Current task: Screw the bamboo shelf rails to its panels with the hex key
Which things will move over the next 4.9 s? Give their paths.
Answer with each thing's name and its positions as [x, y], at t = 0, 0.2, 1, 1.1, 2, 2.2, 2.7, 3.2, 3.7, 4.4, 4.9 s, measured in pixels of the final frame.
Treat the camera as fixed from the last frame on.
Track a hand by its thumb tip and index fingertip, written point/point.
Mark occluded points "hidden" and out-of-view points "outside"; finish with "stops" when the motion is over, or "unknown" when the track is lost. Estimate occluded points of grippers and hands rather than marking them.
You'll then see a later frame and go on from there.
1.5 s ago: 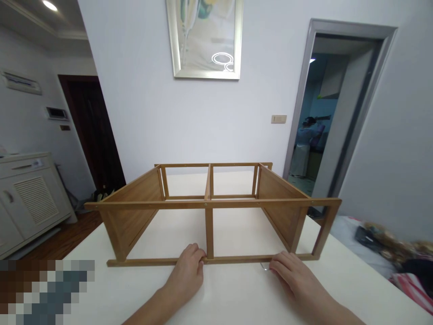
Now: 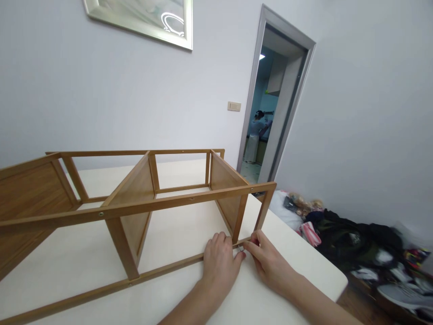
bamboo shelf frame with three panels: [129, 209] [129, 209] [133, 208] [133, 209] [133, 209] [133, 209] [133, 209] [133, 209] [133, 209] [138, 204] [139, 204]
small silver hex key: [241, 248] [241, 248] [241, 247] [241, 247] [240, 246] [241, 246] [241, 246] [241, 247] [242, 247] [250, 243] [267, 193]
left hand: [238, 250]/[233, 247] [239, 251]/[233, 247] [238, 247]/[233, 245] [238, 247]/[233, 245] [236, 246]/[233, 246] [236, 247]/[233, 245] [237, 246]/[233, 245] [237, 246]/[232, 244] [236, 246]/[232, 244] [235, 244]/[235, 236] [254, 192]/[242, 190]
right hand: [256, 250]/[244, 252] [255, 250]/[245, 252] [257, 247]/[245, 248] [256, 247]/[245, 249] [254, 247]/[244, 253] [254, 246]/[244, 251] [249, 243]/[240, 247] [252, 247]/[248, 251] [252, 249]/[248, 255] [261, 241]/[254, 246] [285, 191]/[268, 193]

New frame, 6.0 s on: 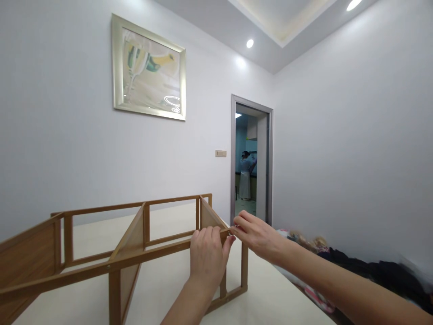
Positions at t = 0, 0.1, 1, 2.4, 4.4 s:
small silver hex key: [232, 234] [231, 233] [233, 234] [235, 235] outside
left hand: [229, 234]/[222, 236] [229, 234]/[221, 236] [228, 234]/[221, 236] [229, 233]/[222, 236] outside
right hand: [238, 230]/[234, 237] [238, 228]/[234, 236] [236, 228]/[235, 234] [243, 235]/[238, 240] outside

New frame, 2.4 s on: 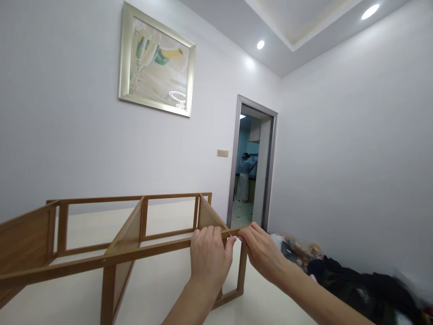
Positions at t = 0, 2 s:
small silver hex key: [236, 237] outside
left hand: [230, 234]/[223, 237] outside
right hand: [244, 237]/[238, 242] outside

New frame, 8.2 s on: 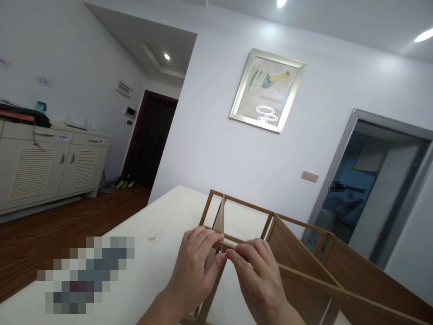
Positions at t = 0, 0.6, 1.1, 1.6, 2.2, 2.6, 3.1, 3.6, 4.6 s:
bamboo shelf frame with three panels: [294, 271] [292, 270] [293, 270] [294, 270] [294, 270] [290, 270] [292, 272] [289, 266] [282, 264]
small silver hex key: [223, 253] [221, 251] [221, 250] [221, 251] [222, 252] [221, 252] [223, 253] [219, 236] [195, 293]
left hand: [219, 251]/[223, 240] [218, 250]/[224, 240] [216, 250]/[223, 241] [216, 250]/[224, 242] [216, 251]/[224, 241] [213, 259]/[220, 235] [195, 315]/[202, 322] [182, 300]/[196, 290] [184, 288]/[192, 289]
right hand: [235, 257]/[226, 254] [237, 262]/[224, 255] [235, 259]/[222, 257] [232, 253]/[225, 259] [231, 264]/[223, 253] [233, 260]/[222, 255] [234, 260]/[224, 257] [228, 240]/[219, 239] [205, 297]/[198, 299]

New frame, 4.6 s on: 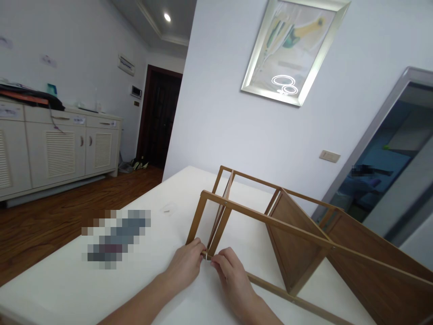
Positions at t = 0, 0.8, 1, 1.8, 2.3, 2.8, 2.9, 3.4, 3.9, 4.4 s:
left hand: [198, 253]/[205, 255] [199, 258]/[206, 254] [199, 260]/[206, 254] [201, 260]/[206, 254] stops
right hand: [218, 262]/[211, 263] [215, 262]/[208, 262] [215, 262]/[208, 263] [212, 262]/[208, 261] [213, 262]/[212, 264] [215, 261]/[210, 264] [216, 263]/[209, 263] [218, 267]/[211, 270] stops

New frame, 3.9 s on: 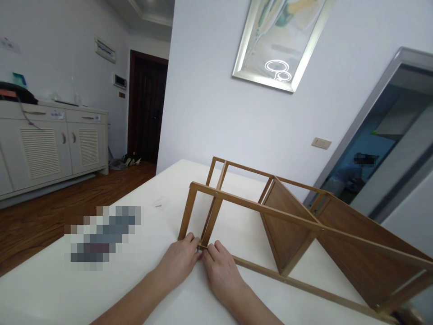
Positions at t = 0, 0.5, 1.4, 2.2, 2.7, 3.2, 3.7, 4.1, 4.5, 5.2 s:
bamboo shelf frame with three panels: [286, 222] [287, 222] [271, 219] [266, 214] stops
small silver hex key: [200, 251] [201, 251] [230, 291] [262, 269] [256, 263] stops
left hand: [197, 250]/[201, 244] [198, 250]/[200, 245] [175, 230]/[183, 230] [254, 261]/[253, 262] [245, 254]/[248, 259] [251, 261]/[249, 259] stops
right hand: [210, 259]/[204, 264] [211, 259]/[204, 263] [246, 294]/[238, 297] [274, 275]/[265, 273] [265, 268]/[261, 271] [266, 266]/[259, 268] [266, 265]/[261, 262] [264, 263]/[261, 261] [262, 262]/[260, 260] [260, 260]/[257, 256]

